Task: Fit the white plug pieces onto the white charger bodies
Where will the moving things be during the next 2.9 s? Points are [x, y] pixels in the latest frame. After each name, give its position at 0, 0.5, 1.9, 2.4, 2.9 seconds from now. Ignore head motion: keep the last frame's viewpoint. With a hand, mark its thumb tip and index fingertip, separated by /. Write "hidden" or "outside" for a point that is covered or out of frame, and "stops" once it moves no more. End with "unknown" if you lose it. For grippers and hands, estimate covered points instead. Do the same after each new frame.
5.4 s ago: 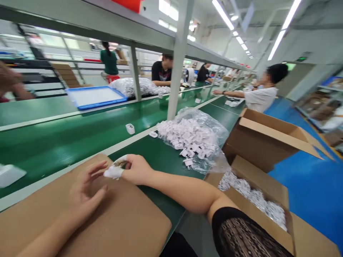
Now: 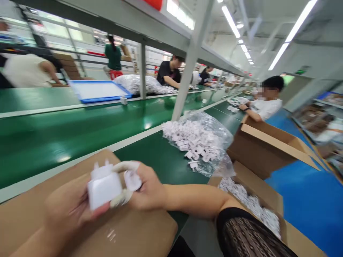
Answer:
white charger body: [105, 191] [100, 171] hidden hidden [52, 154]
white two-pin plug piece: [102, 171] [112, 163] hidden hidden [46, 148]
white two-pin plug piece: [132, 180] [136, 164] [129, 172] [124, 178] [121, 171]
left hand: [115, 196]/[110, 184] [109, 175]/[108, 154] unknown
right hand: [109, 203]/[113, 170] [122, 174]/[121, 152] [128, 185]/[125, 166] [123, 189]/[119, 174] [116, 187]/[115, 167]

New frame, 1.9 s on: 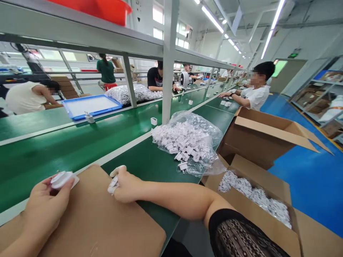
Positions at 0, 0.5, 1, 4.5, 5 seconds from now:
white two-pin plug piece: [113, 185] [108, 191] [105, 185] [104, 191] [103, 187]
right hand: [112, 198]/[109, 179] [107, 203]/[102, 188] [100, 202]/[99, 182] [106, 200]/[97, 189] [102, 192]/[99, 177]

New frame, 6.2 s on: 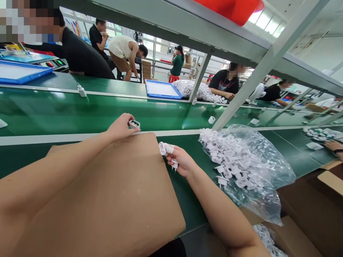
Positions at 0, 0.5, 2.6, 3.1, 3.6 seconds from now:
white charger body: [134, 125] [143, 162] hidden [54, 121] [54, 121]
white two-pin plug piece: [175, 164] [168, 155] [163, 154] [163, 153] hidden
left hand: [139, 131]/[135, 124] [159, 171]/[154, 159] unknown
right hand: [163, 148]/[165, 149] [157, 155]/[156, 151] [155, 159]/[158, 142] [158, 157]/[160, 144] [149, 166]/[155, 140]

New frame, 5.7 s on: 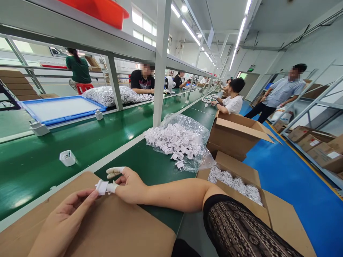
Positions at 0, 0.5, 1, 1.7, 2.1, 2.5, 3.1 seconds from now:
white charger body: [68, 158] [68, 158] [68, 158] [10, 191] [104, 210] [115, 204] [116, 205]
white two-pin plug piece: [103, 188] [112, 187] [111, 196] [103, 192] [114, 186] [116, 192] [110, 207]
right hand: [98, 196]/[104, 173] [105, 188]/[104, 181] [96, 209]/[98, 191] [100, 197]/[98, 190] [102, 198]/[101, 186] [102, 201]/[93, 197] [102, 212]/[80, 221]

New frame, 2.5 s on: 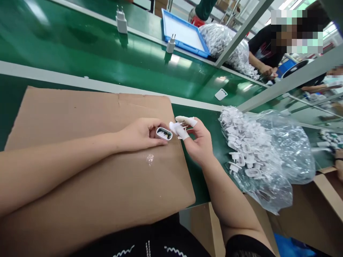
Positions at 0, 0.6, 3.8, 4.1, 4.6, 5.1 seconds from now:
white two-pin plug piece: [175, 128] [162, 133] hidden [3, 2] stops
left hand: [167, 144]/[170, 132] [168, 143]/[163, 137] unknown
right hand: [178, 129]/[175, 120] [172, 135]/[162, 126] [215, 169]/[229, 161] [206, 142]/[218, 131] [214, 126]/[225, 123] [199, 139]/[197, 130]

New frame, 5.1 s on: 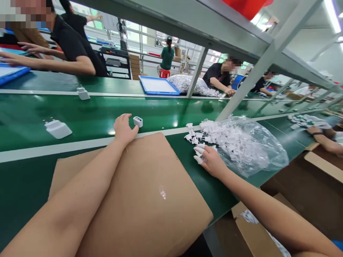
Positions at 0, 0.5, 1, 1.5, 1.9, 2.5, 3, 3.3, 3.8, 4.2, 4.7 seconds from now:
white charger body: [138, 122] [131, 123] [157, 133] [161, 140] [164, 141] [164, 164] [163, 170] [160, 167] [159, 163] [157, 166] [159, 174]
handful of white plug pieces: hidden hidden [196, 130] [178, 123] [177, 155] [175, 169] [171, 162] [173, 159] [176, 179] [172, 179] [169, 168]
left hand: [136, 126]/[131, 115] [136, 125]/[132, 117] [161, 138]/[158, 133] [165, 148]/[165, 143] [167, 149]/[165, 144] [166, 170]/[162, 156] [167, 168]/[161, 159] [163, 169]/[157, 153] [163, 167]/[158, 157] [163, 168]/[160, 162] [167, 176]/[166, 170]
right hand: [195, 156]/[192, 149] [194, 159]/[192, 154] [194, 130]/[191, 123] [179, 127]/[177, 125] [182, 155]/[177, 155] [186, 167]/[179, 172] [173, 167]/[167, 161] [172, 163]/[168, 158] [184, 179]/[175, 179] [174, 179]/[168, 176] [176, 168]/[163, 163]

